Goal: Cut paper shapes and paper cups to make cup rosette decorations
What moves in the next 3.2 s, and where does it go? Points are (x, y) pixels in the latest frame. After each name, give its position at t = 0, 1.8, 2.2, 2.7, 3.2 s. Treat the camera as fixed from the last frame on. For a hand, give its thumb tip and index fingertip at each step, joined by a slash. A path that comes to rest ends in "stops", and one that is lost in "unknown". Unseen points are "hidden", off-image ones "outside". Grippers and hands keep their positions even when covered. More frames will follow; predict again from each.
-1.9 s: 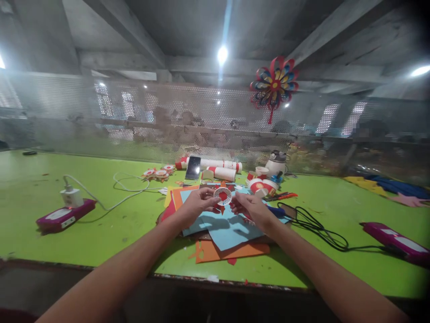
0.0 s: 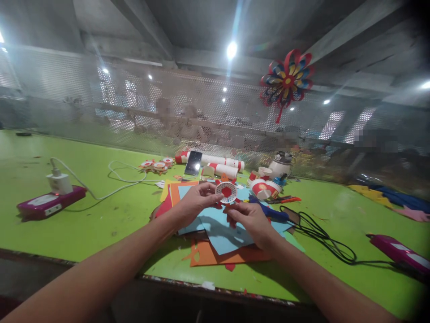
red and white paper cup rosette: (226, 192) (148, 163) stops
left hand: (225, 195)/(221, 197) (155, 150)/(151, 151) (157, 153)/(154, 154) unknown

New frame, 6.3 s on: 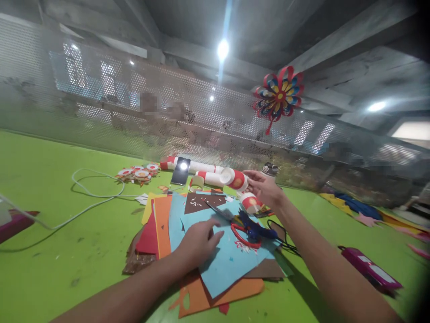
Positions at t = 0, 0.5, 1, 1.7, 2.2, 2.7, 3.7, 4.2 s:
red and white paper cup: (235, 179) (224, 210) (220, 217) (212, 214) (214, 215) (210, 214) (207, 207) (211, 213)
left hand: (221, 232)/(221, 227) (225, 219)/(214, 198) (228, 225)/(221, 201) (216, 218)/(216, 202) (214, 222)/(215, 200) (211, 206)/(203, 198) (205, 199)/(204, 200) (208, 206)/(207, 205)
right hand: (246, 178)/(242, 173) (242, 212)/(235, 201) (231, 228)/(227, 213) (254, 206)/(249, 203) (250, 211)/(245, 210) (270, 198)/(262, 198) (266, 235)/(253, 221) (264, 234)/(254, 223)

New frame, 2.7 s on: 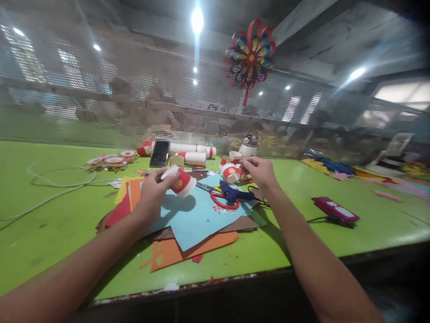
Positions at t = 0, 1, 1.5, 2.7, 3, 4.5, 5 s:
red and white paper cup: (181, 183) (178, 177) (184, 183) (184, 184) (185, 185) (175, 177) (163, 160)
blue hot glue gun: (232, 192) (233, 192) (233, 191) (276, 152) (266, 182) stops
red and yellow handled scissors: (215, 193) (215, 193) (215, 193) (215, 193) (215, 193) (211, 191) (214, 178)
left hand: (179, 174)/(174, 170) (173, 169)/(175, 172) (178, 175)/(180, 177) (179, 175)/(180, 177) (181, 175)/(181, 178) (169, 167)/(172, 172) (151, 152)/(157, 154)
right hand: (243, 162)/(238, 165) (244, 198)/(233, 189) (242, 198)/(233, 190) (276, 163)/(277, 150) (268, 180)/(267, 177) (227, 195)/(221, 185) (227, 190)/(220, 178)

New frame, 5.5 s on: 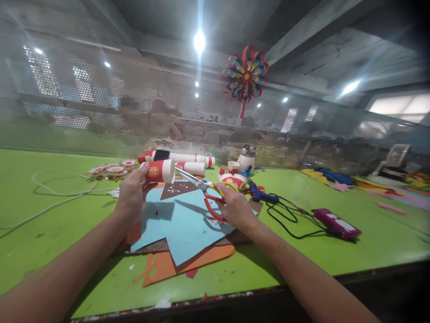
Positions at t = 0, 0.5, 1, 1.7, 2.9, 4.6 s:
red and white paper cup: (160, 171) (158, 170) (158, 170) (158, 171) (173, 198) (173, 213)
red and yellow handled scissors: (207, 189) (207, 189) (206, 190) (206, 190) (214, 186) (200, 206)
left hand: (151, 166)/(154, 167) (147, 165)/(149, 165) (148, 165)/(150, 165) (148, 165)/(151, 165) (170, 181)/(174, 185) (184, 192)/(186, 201)
right hand: (219, 201)/(214, 185) (218, 199)/(213, 186) (221, 202)/(215, 182) (221, 204)/(220, 179) (226, 197)/(230, 170) (212, 198)/(211, 195)

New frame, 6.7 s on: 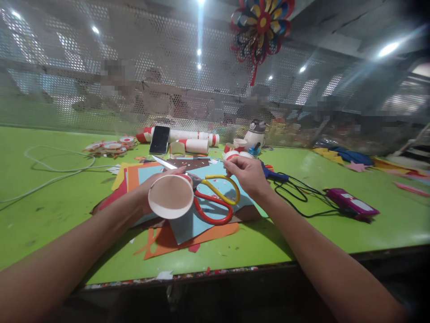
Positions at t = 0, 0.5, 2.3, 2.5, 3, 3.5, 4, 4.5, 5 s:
red and white paper cup: (171, 196) (172, 195) hidden (175, 187) (168, 162) (154, 155) (165, 151) (169, 155) (160, 153)
red and yellow handled scissors: (201, 187) (201, 188) (193, 177) (201, 182) (227, 166) (216, 180) (218, 180) (216, 183) (214, 183)
right hand: (224, 162)/(227, 172) (214, 175)/(216, 179) (210, 191)/(196, 171) (216, 190)/(196, 170) (220, 175)/(221, 167) (218, 193)/(213, 183) (214, 191)/(211, 186) (210, 195)/(215, 180) (209, 195)/(213, 180)

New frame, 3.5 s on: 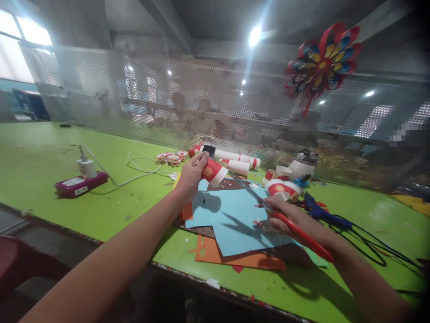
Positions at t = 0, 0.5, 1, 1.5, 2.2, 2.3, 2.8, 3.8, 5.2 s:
red and white paper cup: (213, 171) (225, 171) (227, 174) (219, 171) (225, 172) (226, 172) (223, 171) (227, 180) (226, 177)
left hand: (211, 155)/(211, 154) (217, 161)/(218, 150) (222, 167)/(225, 159) (218, 164)/(218, 159) (224, 179)/(223, 156) (222, 170)/(223, 157) (218, 167)/(218, 159) (222, 171)/(228, 160) (224, 181)/(226, 159)
right hand: (268, 219)/(260, 207) (265, 215)/(259, 210) (258, 218)/(262, 205) (257, 218)/(261, 205) (259, 216)/(262, 205) (259, 215)/(263, 207) (258, 215)/(261, 203) (267, 218)/(258, 215) (256, 221)/(262, 220)

